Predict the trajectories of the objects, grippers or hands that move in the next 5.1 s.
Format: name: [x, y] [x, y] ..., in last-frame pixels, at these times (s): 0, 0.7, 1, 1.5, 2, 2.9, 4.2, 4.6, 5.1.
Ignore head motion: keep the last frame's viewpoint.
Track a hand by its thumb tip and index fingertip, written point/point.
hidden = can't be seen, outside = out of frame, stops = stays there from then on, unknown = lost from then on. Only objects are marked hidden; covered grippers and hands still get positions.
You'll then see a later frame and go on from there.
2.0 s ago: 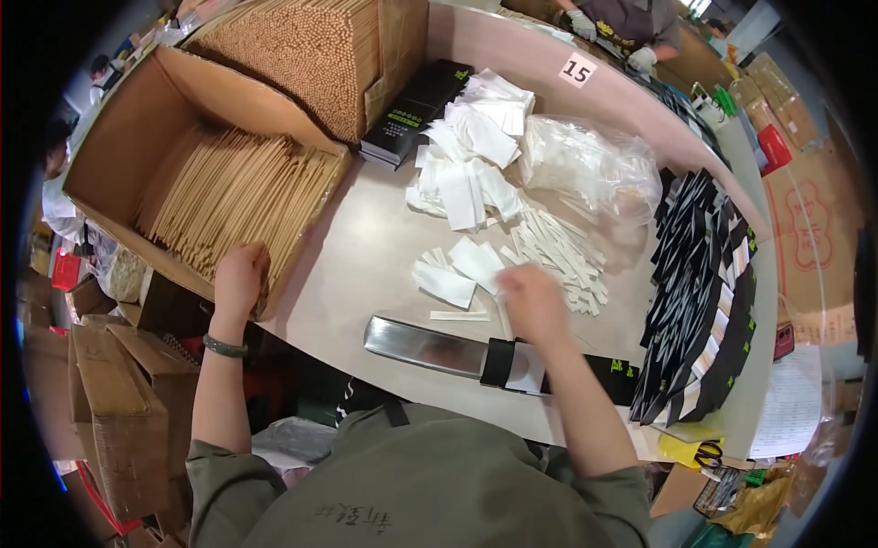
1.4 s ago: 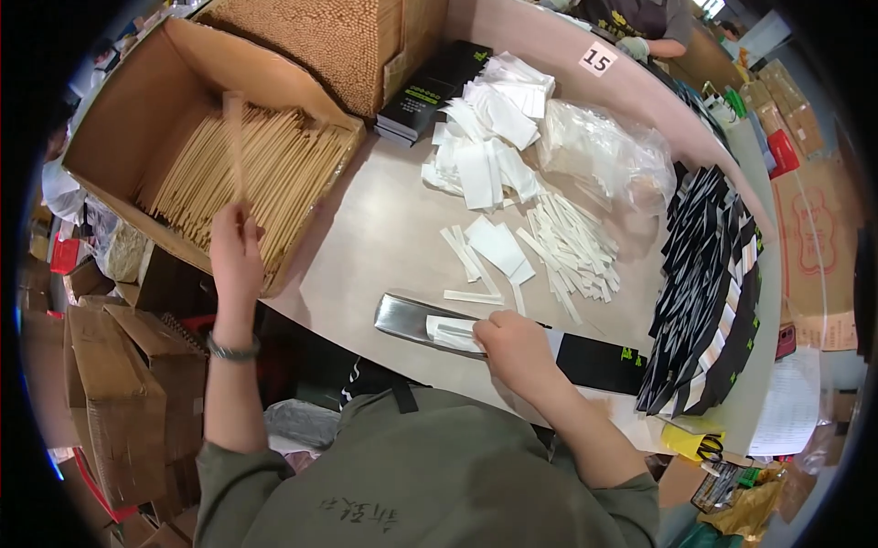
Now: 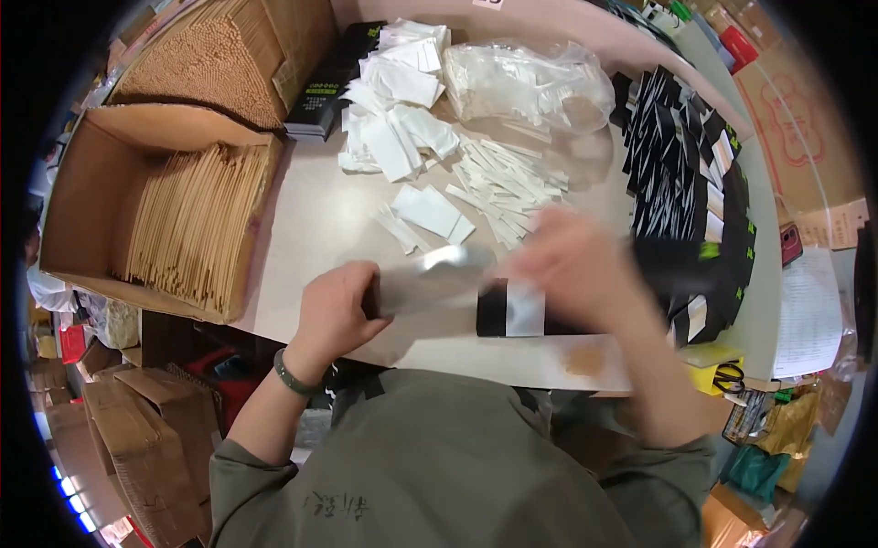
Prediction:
shiny metal scoop: [409, 285] [413, 309] [413, 323] [415, 316] [415, 316] [385, 288] [418, 313] stops
black paper sleeve: [556, 311] [569, 312] [545, 312] [554, 314] [554, 314] [535, 330] hidden hidden hidden
folded white napkin: [425, 210] [425, 210] [425, 210] [429, 210] [399, 308] hidden hidden hidden hidden
left hand: [391, 315]/[372, 284] [409, 336]/[402, 287] [415, 355]/[429, 297] [228, 264]/[222, 257] [234, 272]/[237, 263] [432, 329]/[427, 285] [389, 318]/[395, 267] [234, 252]/[229, 243] [225, 252]/[216, 243]
right hand: [534, 267]/[534, 266] [482, 310]/[498, 314] [452, 301]/[463, 303] [460, 224]/[465, 221] [434, 323]/[438, 318] [450, 341]/[448, 310] [500, 239]/[508, 233] [545, 212]/[552, 213] [467, 240]/[478, 239]

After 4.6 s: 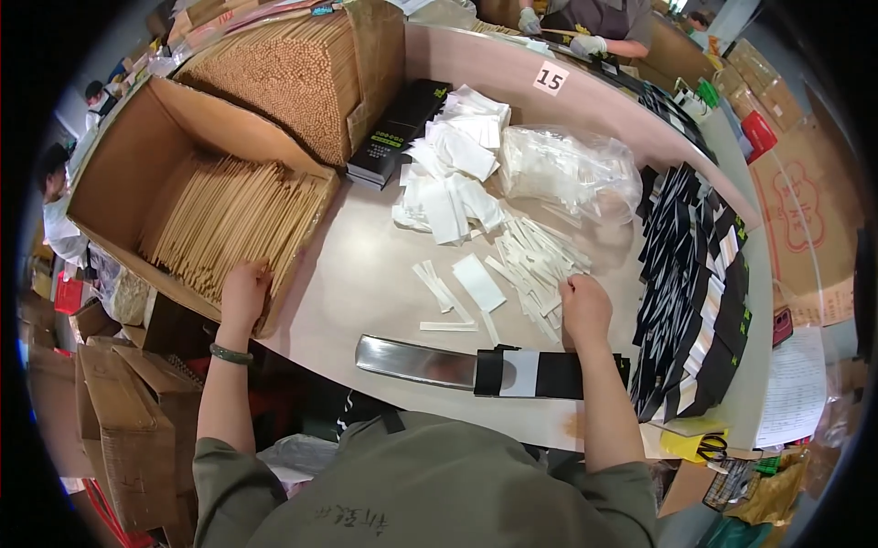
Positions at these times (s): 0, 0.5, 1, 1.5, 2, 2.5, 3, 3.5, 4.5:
shiny metal scoop: [434, 364] [434, 364] [434, 364] [434, 364] [407, 329] [412, 319] [440, 349] [440, 366] [422, 374]
black paper sleeve: [551, 374] [551, 374] [551, 374] [545, 375] [545, 389] [719, 318] hidden hidden hidden
pair of wooden chopsticks: hidden [234, 222] [375, 261] [400, 356] hidden hidden hidden hidden hidden
folded white napkin: [479, 282] [481, 279] [423, 327] [419, 363] hidden hidden hidden hidden hidden
white toothpick packet: hidden [477, 283] [451, 325] [422, 369] hidden hidden hidden hidden hidden
left hand: [266, 273]/[263, 263] [263, 272]/[255, 261] [332, 317]/[336, 315] [346, 356]/[338, 357] [447, 363]/[457, 352] [410, 375]/[397, 351] [437, 375]/[427, 337] [433, 380]/[458, 319] [327, 254]/[309, 225]
right hand: [562, 286]/[568, 287] [490, 304]/[499, 304] [455, 338]/[461, 333] [464, 387]/[478, 377] [468, 391]/[474, 365] [628, 302]/[641, 296] [496, 374]/[515, 379] [493, 351]/[498, 355] [468, 285]/[473, 281]

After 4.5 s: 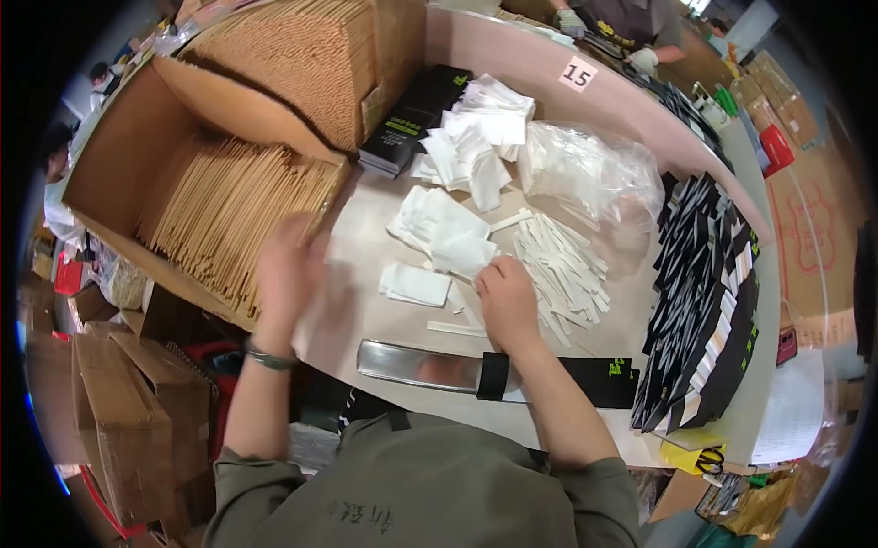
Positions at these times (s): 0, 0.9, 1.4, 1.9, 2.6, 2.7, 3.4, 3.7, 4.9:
shiny metal scoop: [436, 370] [436, 370] [403, 343] [432, 357] [418, 368] [431, 342] [450, 350] [432, 376] [436, 355]
black paper sleeve: [565, 379] [556, 378] [549, 388] [556, 393] [562, 390] [637, 337] hidden hidden hidden
black paper sleeve: hidden hidden hidden hidden hidden [556, 391] [577, 377] [577, 379] [560, 381]
pair of wooden chopsticks: hidden [431, 360] [454, 367] hidden hidden hidden hidden hidden hidden
folded white napkin: hidden [420, 374] [458, 358] hidden hidden hidden hidden hidden hidden
left hand: [332, 246]/[313, 214] [367, 372]/[373, 371] [432, 361]/[434, 355] [412, 366]/[410, 321] [402, 364]/[411, 334] [407, 354]/[400, 326] [442, 373]/[438, 334] [427, 404]/[441, 352] [216, 255]/[216, 251]
right hand: [479, 282]/[484, 279] [458, 395]/[471, 377] [472, 395]/[487, 382] [478, 399]/[469, 360] [459, 404]/[454, 391] [532, 342]/[549, 346] [503, 374]/[521, 379] [500, 368]/[508, 374] [458, 363]/[466, 362]

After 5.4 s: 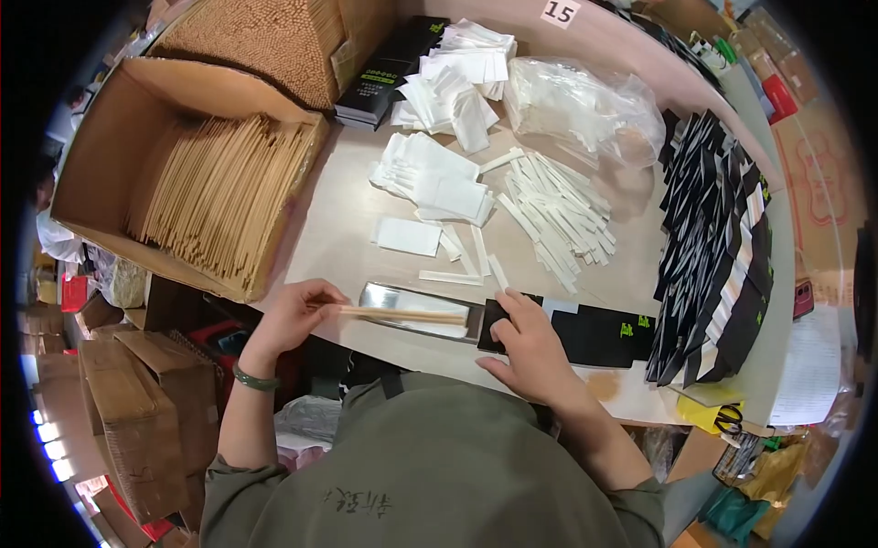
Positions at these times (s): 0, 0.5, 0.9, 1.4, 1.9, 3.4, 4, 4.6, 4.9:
shiny metal scoop: [436, 312] [420, 278] [450, 265] [460, 296] [441, 323] [422, 315] [422, 315] [422, 315] [399, 294]
black paper sleeve: [569, 336] [559, 359] [722, 279] hidden hidden hidden hidden hidden hidden
black paper sleeve: hidden [591, 330] [591, 330] [600, 330] [568, 337] [561, 333] [561, 333] [564, 330] [555, 342]
pair of wooden chopsticks: hidden hidden hidden hidden hidden [338, 213] [379, 227] [421, 304] [458, 319]
folded white napkin: hidden hidden hidden hidden hidden [448, 205] [429, 291] [428, 317] hidden
left hand: [341, 307]/[347, 304] [476, 323]/[485, 301] [426, 311]/[412, 281] [445, 336]/[440, 303] [425, 348]/[443, 297] [321, 283]/[327, 274] [343, 286]/[352, 287] [352, 311]/[346, 315] [440, 315]/[442, 304]
right hand: [487, 356]/[503, 341] [474, 346]/[489, 322] [629, 257]/[639, 265] [500, 331]/[526, 327] [474, 328]/[484, 330] [474, 209]/[484, 208] [448, 318]/[451, 311] [465, 340]/[477, 324] [471, 355]/[484, 336]

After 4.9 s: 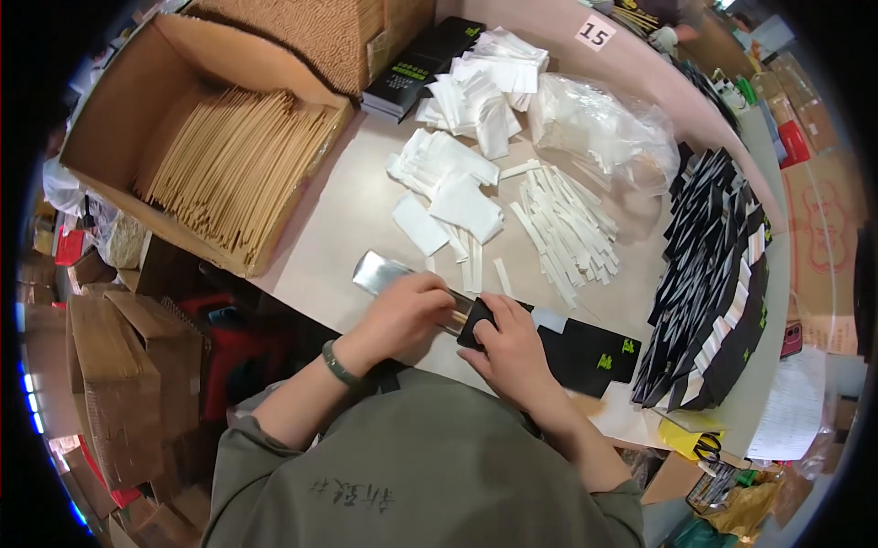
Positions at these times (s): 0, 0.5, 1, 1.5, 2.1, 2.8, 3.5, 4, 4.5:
shiny metal scoop: [405, 288] [438, 315] [516, 359] [463, 304] [441, 312] [441, 312] [402, 287] [431, 298] [501, 348]
black paper sleeve: [551, 352] [564, 371] hidden hidden hidden hidden hidden hidden hidden
black paper sleeve: hidden [586, 339] [592, 350] [582, 345] [567, 336] [567, 336] [551, 349] [561, 357] hidden
left hand: [441, 314]/[445, 303] [423, 327]/[437, 279] [500, 390]/[509, 355] [452, 327]/[450, 281] [354, 259]/[355, 218] [253, 214]/[251, 207] [437, 309]/[443, 301] [425, 314]/[434, 272] [490, 381]/[509, 348]
right hand: [467, 356]/[483, 339] [472, 352]/[476, 336] [521, 363]/[528, 323] [509, 323]/[519, 332] [582, 251]/[590, 251] [464, 314]/[470, 311] [462, 349]/[477, 330] [479, 344]/[481, 323] [527, 369]/[535, 332]

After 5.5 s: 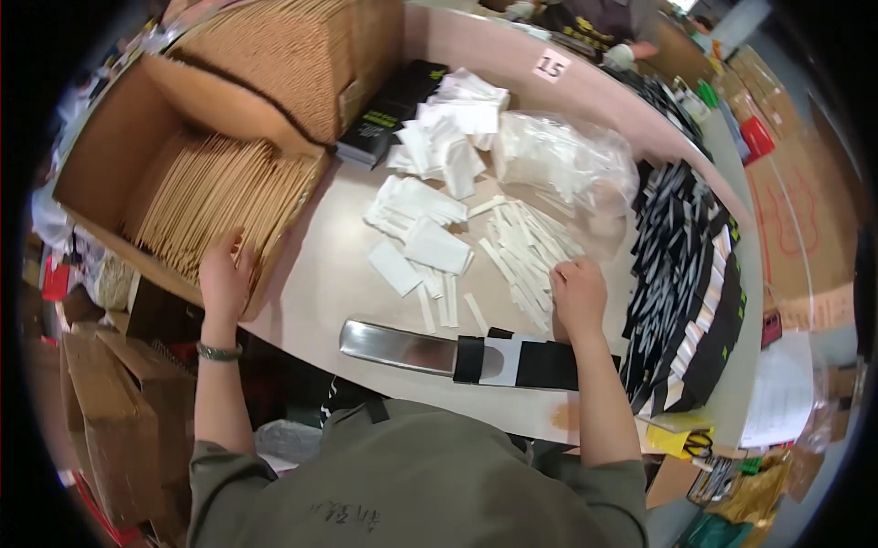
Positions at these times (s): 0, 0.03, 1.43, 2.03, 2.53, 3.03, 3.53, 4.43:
shiny metal scoop: [417, 352] [417, 352] [377, 332] [398, 349] [492, 388] [409, 358] [411, 348] [411, 348]
black paper sleeve: [535, 363] [535, 363] [524, 368] [539, 381] hidden hidden hidden hidden
black paper sleeve: hidden hidden hidden [562, 354] [567, 359] [556, 362] [534, 359] [534, 359]
white toothpick packet: hidden hidden hidden hidden hidden hidden [566, 259] [418, 340]
left hand: [260, 257]/[252, 239] [241, 252]/[235, 238] [422, 363]/[428, 350] [384, 357]/[392, 320] [481, 417]/[493, 379] [399, 384]/[412, 330] [371, 315]/[359, 271] [236, 255]/[233, 250]
right hand: [545, 270]/[550, 270] [541, 272]/[546, 272] [442, 380]/[457, 368] [445, 380]/[436, 370] [494, 388]/[500, 354] [475, 352]/[484, 357] [560, 266]/[563, 264] [431, 352]/[432, 346]

